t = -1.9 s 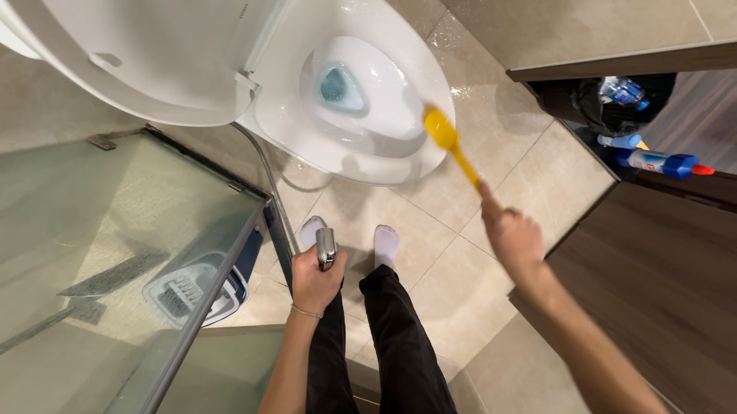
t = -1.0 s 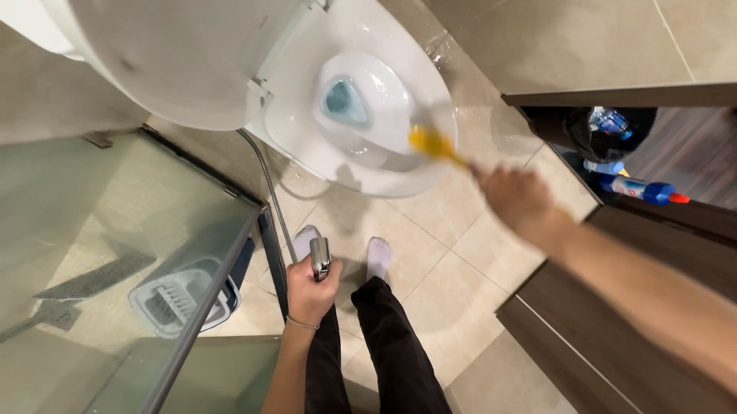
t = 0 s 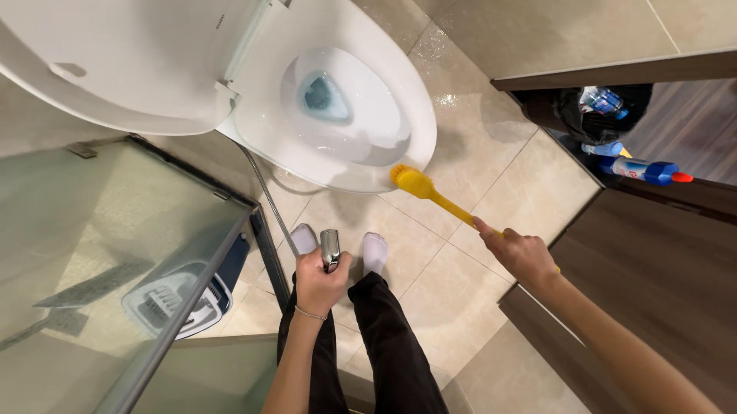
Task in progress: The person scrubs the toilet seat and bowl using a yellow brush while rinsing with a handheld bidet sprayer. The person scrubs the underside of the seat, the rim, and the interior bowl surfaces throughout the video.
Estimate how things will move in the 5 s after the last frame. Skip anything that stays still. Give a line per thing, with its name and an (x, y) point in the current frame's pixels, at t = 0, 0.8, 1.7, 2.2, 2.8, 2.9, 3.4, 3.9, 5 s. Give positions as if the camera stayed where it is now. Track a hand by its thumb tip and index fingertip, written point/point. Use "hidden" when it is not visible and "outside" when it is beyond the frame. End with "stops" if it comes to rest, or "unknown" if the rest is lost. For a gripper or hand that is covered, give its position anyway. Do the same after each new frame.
yellow toilet brush: (451, 207) (373, 212) (325, 54) (331, 86) (353, 110) (343, 107) (372, 173) (458, 157) (410, 1)
chrome bidet sprayer: (329, 250) (320, 258) (243, 267) (250, 262) (249, 264) (251, 260) (261, 257) (300, 262) (259, 283)
white toilet seat: (340, 98) (340, 98) (340, 98) (340, 98) (340, 98) (340, 98) (340, 98) (340, 98) (267, 53)
left hand: (340, 255)/(331, 277) (333, 265)/(310, 284) (264, 269)/(239, 296) (270, 265)/(244, 292) (268, 269)/(242, 291) (271, 266)/(247, 289) (278, 263)/(252, 284) (317, 266)/(296, 288) (274, 289)/(249, 314)
right hand: (492, 239)/(477, 223) (406, 258)/(398, 241) (347, 114)/(345, 85) (363, 142)/(357, 114) (374, 164)/(376, 138) (348, 144)/(361, 125) (361, 217)/(397, 201) (440, 175)/(427, 178) (350, 129)/(319, 143)

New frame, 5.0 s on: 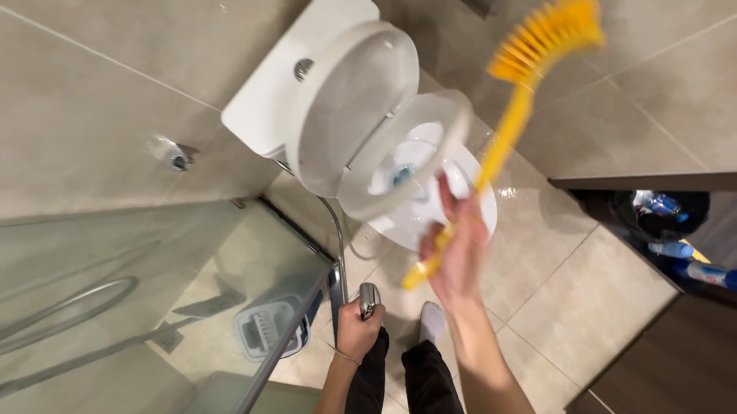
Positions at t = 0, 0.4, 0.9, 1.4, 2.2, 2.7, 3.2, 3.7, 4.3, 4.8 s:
yellow toilet brush: (502, 147) (344, 71) (475, 270) (467, 276) (392, 237) (436, 248) (441, 261) (435, 261) (358, 204) (366, 220)
chrome bidet sprayer: (367, 300) (332, 314) (351, 320) (382, 308) (344, 258) (406, 238) (425, 239) (413, 241) (352, 250) (337, 257)
white toilet seat: (405, 155) (356, 104) (355, 118) stops
left hand: (376, 308)/(359, 321) (346, 322)/(324, 337) (366, 323)/(346, 345) (395, 310)/(380, 331) (357, 256)/(347, 273) (412, 246)/(403, 255) (431, 244)/(420, 255) (420, 246)/(411, 257) (364, 250)/(360, 263) (351, 256)/(345, 272)
right hand: (470, 195)/(451, 200) (322, 115)/(304, 121) (476, 302)/(472, 308) (473, 306)/(472, 285) (395, 261)/(399, 243) (442, 261)/(443, 273) (447, 274)/(446, 283) (441, 280)/(435, 266) (371, 239)/(376, 223) (377, 251)/(381, 235)

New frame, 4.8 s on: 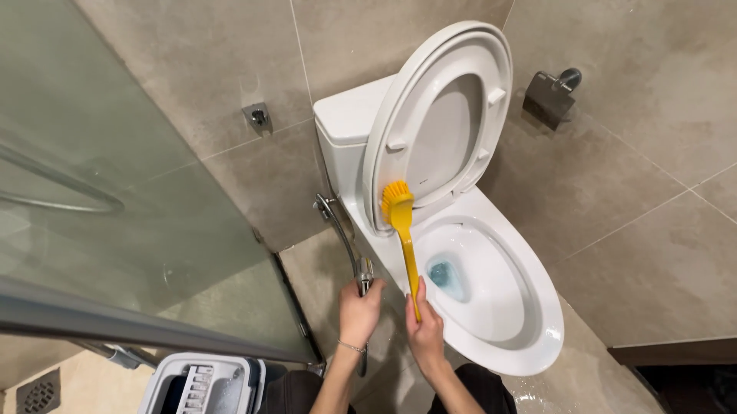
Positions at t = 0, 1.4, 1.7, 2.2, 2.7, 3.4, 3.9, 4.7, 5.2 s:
yellow toilet brush: (409, 255) (414, 263) (422, 273) (408, 230) (407, 247) (403, 236) (421, 190) (506, 151) (501, 138)
chrome bidet sprayer: (364, 276) (352, 282) (353, 273) (347, 284) (350, 283) (355, 288) (355, 287) (360, 283) (361, 285)
left hand: (380, 282)/(367, 299) (368, 289)/(353, 307) (367, 281)/(349, 295) (364, 288)/(347, 306) (366, 291)/(350, 309) (371, 295)/(351, 313) (370, 294)/(352, 312) (377, 290)/(358, 308) (377, 292)/(362, 310)
right hand: (408, 304)/(422, 280) (406, 279)/(401, 281) (411, 319)/(430, 295) (411, 284)/(425, 257) (412, 299)/(424, 269) (400, 288)/(417, 263) (422, 245)/(438, 218) (503, 181)/(517, 164) (496, 166)/(510, 148)

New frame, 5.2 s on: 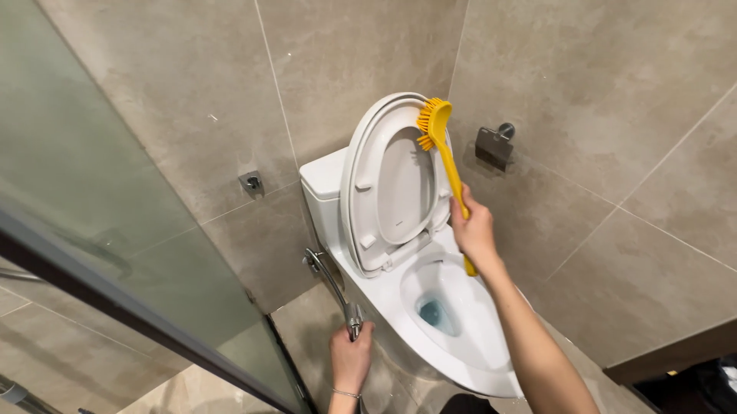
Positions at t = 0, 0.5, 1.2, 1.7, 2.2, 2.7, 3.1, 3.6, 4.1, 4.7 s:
yellow toilet brush: (454, 178) (460, 195) (465, 229) (441, 262) (444, 256) (441, 261) (425, 272) (417, 290) (423, 274) (420, 294)
left hand: (369, 326)/(356, 345) (364, 325)/(349, 343) (367, 327)/(350, 342) (372, 323)/(354, 340) (374, 328)/(357, 343) (381, 328)/(364, 344) (380, 326)/(365, 345) (375, 323)/(356, 338) (375, 324)/(359, 340) (377, 319)/(370, 336)
right hand: (454, 200)/(462, 185) (458, 225)/(468, 208) (465, 253)/(475, 240) (436, 281)/(446, 272) (440, 273)/(450, 265) (436, 278)/(447, 269) (419, 294)/(432, 278) (413, 310)/(425, 295) (417, 287)/(430, 275) (414, 311)/(426, 298)

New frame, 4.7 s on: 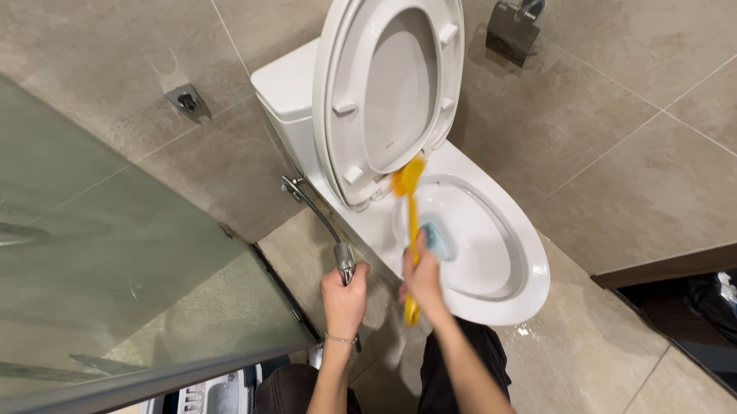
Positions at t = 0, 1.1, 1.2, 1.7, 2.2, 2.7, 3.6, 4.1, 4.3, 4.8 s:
yellow toilet brush: (412, 230) (432, 194) (447, 178) (432, 192) (482, 202) (483, 180) (513, 206) (507, 195) (546, 228) (486, 180)
chrome bidet sprayer: (344, 261) (344, 264) (340, 267) (359, 262) (358, 252) (368, 252) (400, 260) (387, 261) (388, 265) (396, 267)
left hand: (362, 267)/(355, 290) (362, 269)/(343, 290) (361, 272)/(340, 294) (379, 269)/(359, 288) (376, 261)/(367, 279) (384, 259)/(373, 279) (416, 270)/(402, 287) (405, 268)/(390, 287) (405, 274)/(380, 289) (414, 275)/(389, 291)
right hand: (406, 250)/(419, 233) (423, 213)/(440, 196) (436, 194)/(455, 181) (425, 213)/(440, 193) (488, 230)/(490, 211) (493, 202)/(491, 192) (528, 229)/(526, 225) (523, 216)/(521, 213) (567, 255)/(558, 229) (497, 198)/(495, 182)

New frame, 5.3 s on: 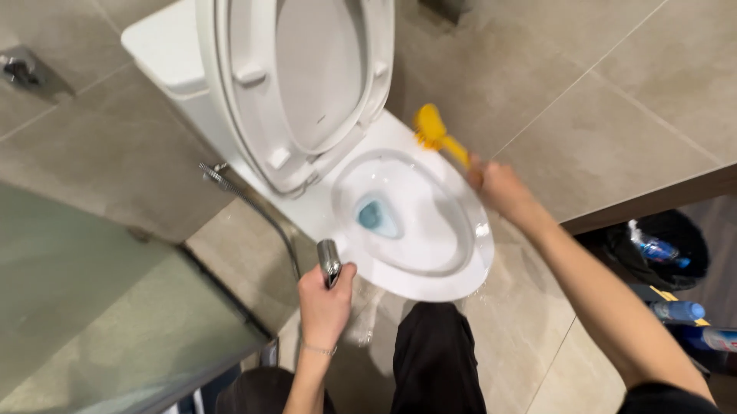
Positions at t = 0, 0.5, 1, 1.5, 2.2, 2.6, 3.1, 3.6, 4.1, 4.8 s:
yellow toilet brush: (458, 152) (514, 244) (515, 279) (529, 266) (478, 322) (498, 298) (418, 312) (372, 282) (341, 251) (348, 219)
chrome bidet sprayer: (329, 262) (333, 256) (342, 252) (380, 266) (377, 365) (361, 369) (337, 362) (315, 361) (299, 353) (269, 360)
left hand: (350, 264)/(326, 289) (353, 263)/(328, 285) (363, 259)/(338, 280) (398, 273)/(378, 291) (397, 358)/(377, 394) (384, 364)/(363, 404) (363, 355)/(343, 394) (339, 353)/(316, 393) (325, 343)/(302, 381) (299, 349)/(273, 389)
right hand: (472, 174)/(466, 165) (539, 286)/(536, 255) (542, 328)/(544, 293) (547, 315)/(550, 282) (509, 387)/(507, 345) (517, 356)/(522, 323) (444, 392)/(441, 342) (427, 340)/(399, 293) (389, 287)/(357, 249) (387, 269)/(369, 230)

